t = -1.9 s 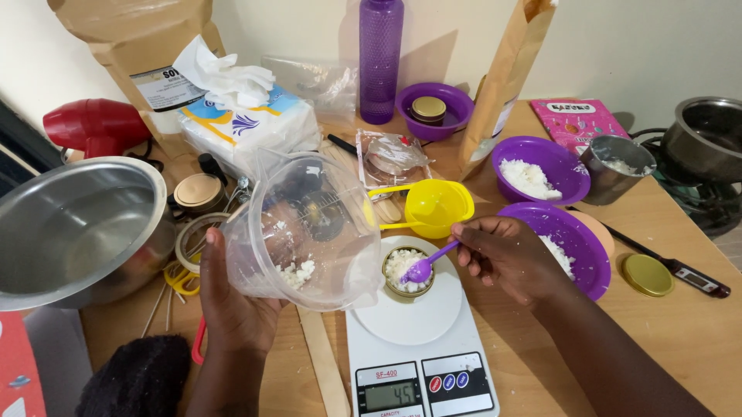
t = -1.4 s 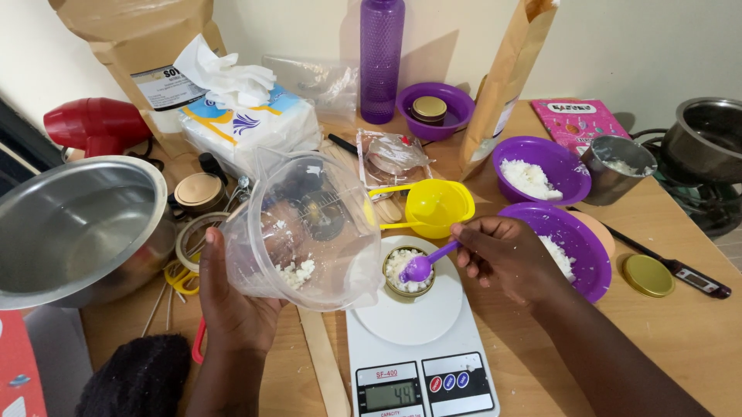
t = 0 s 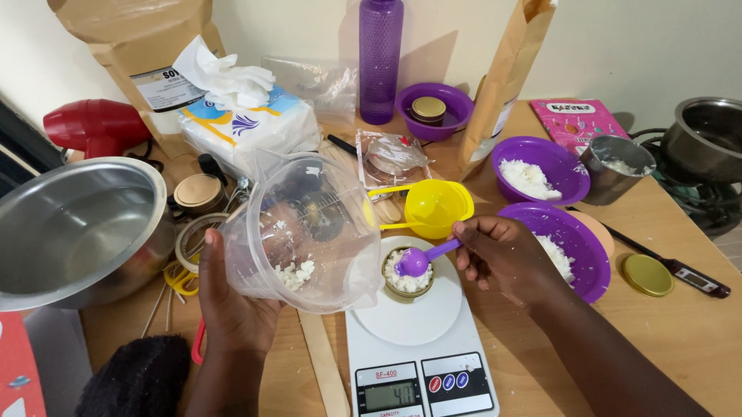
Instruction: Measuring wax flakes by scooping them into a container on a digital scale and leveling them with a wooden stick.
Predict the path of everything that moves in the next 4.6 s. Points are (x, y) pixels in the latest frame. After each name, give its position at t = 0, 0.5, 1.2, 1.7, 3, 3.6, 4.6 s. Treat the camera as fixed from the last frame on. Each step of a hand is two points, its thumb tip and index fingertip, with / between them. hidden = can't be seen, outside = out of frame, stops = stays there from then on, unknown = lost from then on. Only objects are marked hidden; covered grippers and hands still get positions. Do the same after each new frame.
purple measuring spoon: (427, 255) (426, 252) (436, 252) (433, 234) (451, 239) (439, 243) (450, 239)
right hand: (456, 227)/(457, 249) (457, 225)/(461, 248) (474, 221)/(463, 234) (487, 205)/(478, 215) (490, 207)/(477, 220) (478, 216)/(466, 225) (491, 212)/(476, 217)

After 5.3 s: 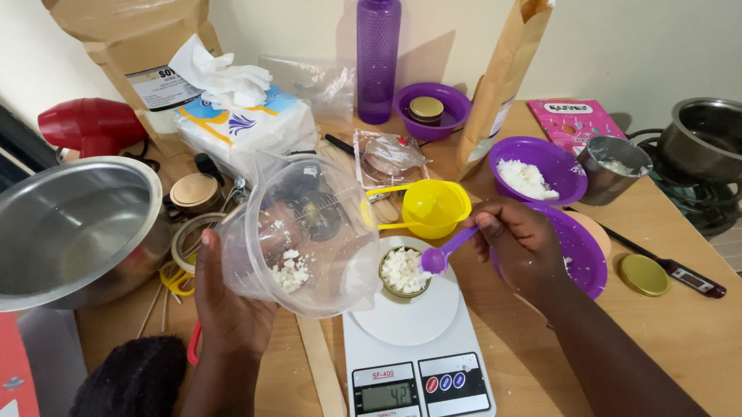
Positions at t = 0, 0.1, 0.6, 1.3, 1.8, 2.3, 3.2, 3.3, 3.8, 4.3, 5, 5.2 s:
clear plastic measuring jug: (299, 235) (299, 235) (301, 235) (300, 236) (300, 235) (299, 235) (299, 236) (302, 237) (313, 251) (312, 261) (301, 254) (304, 255)
purple measuring spoon: (445, 250) (441, 253) (424, 251) (433, 238) (420, 243) (417, 246) (442, 231) (450, 220) (388, 263) (302, 271) (292, 273) (292, 275)
left hand: (206, 235)/(264, 205) (208, 235)/(264, 207) (209, 235)/(260, 207) (208, 234)/(265, 206) (208, 233)/(263, 206) (206, 232)/(264, 204) (207, 234)/(263, 206) (210, 234)/(258, 205) (223, 234)/(269, 210) (225, 244)/(267, 217) (236, 238)/(267, 216) (243, 240)/(276, 219)
right hand: (481, 216)/(468, 226) (475, 223)/(463, 231) (459, 229)/(448, 236) (468, 216)/(457, 223) (457, 227)/(445, 233) (457, 227)/(444, 232) (484, 206)/(469, 212) (500, 201)/(482, 203) (435, 273)/(424, 256) (333, 277)/(304, 267) (315, 288)/(292, 291) (298, 272)/(283, 262)

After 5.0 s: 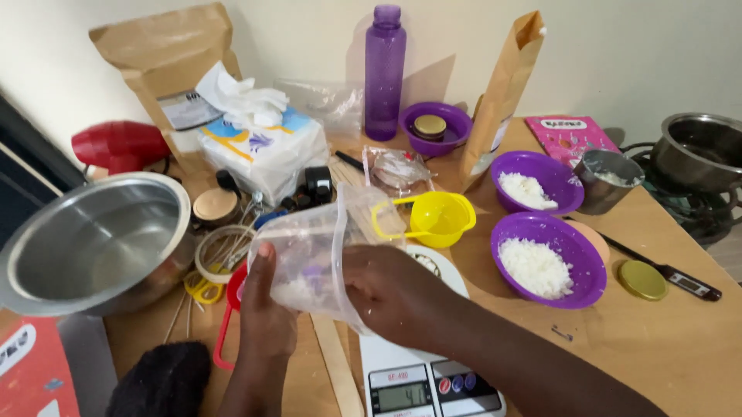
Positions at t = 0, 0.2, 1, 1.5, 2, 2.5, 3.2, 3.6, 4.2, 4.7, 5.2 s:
purple measuring spoon: (318, 276) (316, 278) (389, 255) (404, 247) (443, 266) (440, 264) stops
left hand: (264, 245)/(288, 226) (270, 247)/(297, 229) (253, 242)/(287, 218) (251, 242)/(285, 221) (240, 244)/(275, 218) stops
right hand: (339, 289)/(318, 291) (322, 275)/(307, 266) (437, 250)/(422, 243) (453, 238)/(439, 232) (471, 236)/(461, 239) (467, 234)/(454, 240) (462, 233)/(452, 239) stops

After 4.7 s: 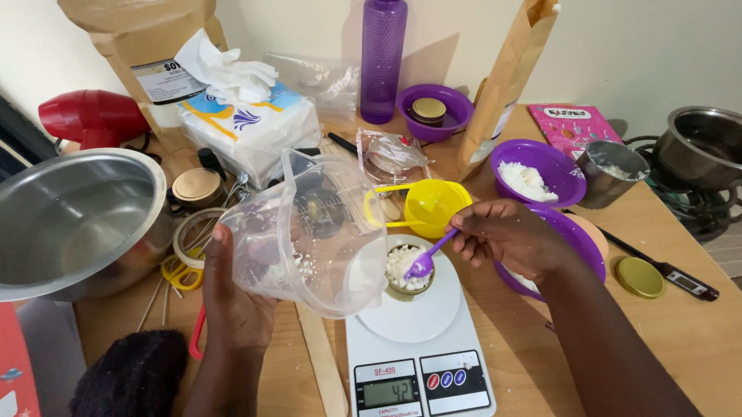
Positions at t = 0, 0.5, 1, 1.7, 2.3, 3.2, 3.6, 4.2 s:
purple measuring spoon: (429, 255) (430, 255) (429, 255) (428, 255) (429, 243) (449, 219) (438, 230) (442, 225)
right hand: (457, 220)/(449, 229) (455, 220)/(450, 233) (454, 221)/(449, 230) (450, 220)/(452, 235) (455, 214)/(457, 231) (483, 188)/(473, 200) (467, 200)/(463, 214) (475, 195)/(466, 205)

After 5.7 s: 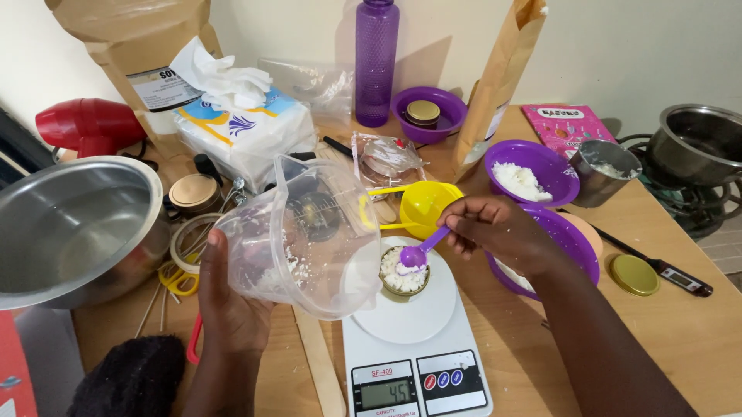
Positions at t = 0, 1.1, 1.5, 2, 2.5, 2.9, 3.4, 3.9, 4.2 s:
clear plastic measuring jug: (300, 240) (298, 240) (298, 240) (299, 240) (299, 240) (298, 240) (309, 238) (316, 242) (318, 239)
purple measuring spoon: (423, 248) (409, 258) (411, 242) (427, 239) (435, 247) (430, 252) (418, 228) (353, 261) (328, 271)
left hand: (213, 234)/(253, 208) (211, 234)/(251, 205) (212, 234)/(252, 206) (211, 235)/(251, 207) (211, 234)/(254, 207) (212, 235)/(252, 208) (226, 232)/(257, 212) (234, 231)/(266, 212) (229, 232)/(278, 218)
right hand: (449, 222)/(441, 226) (435, 230)/(428, 236) (440, 219)/(431, 226) (454, 214)/(448, 220) (459, 218)/(452, 226) (452, 221)/(445, 228) (453, 211)/(443, 211) (413, 255)/(397, 236) (418, 249)/(409, 261)

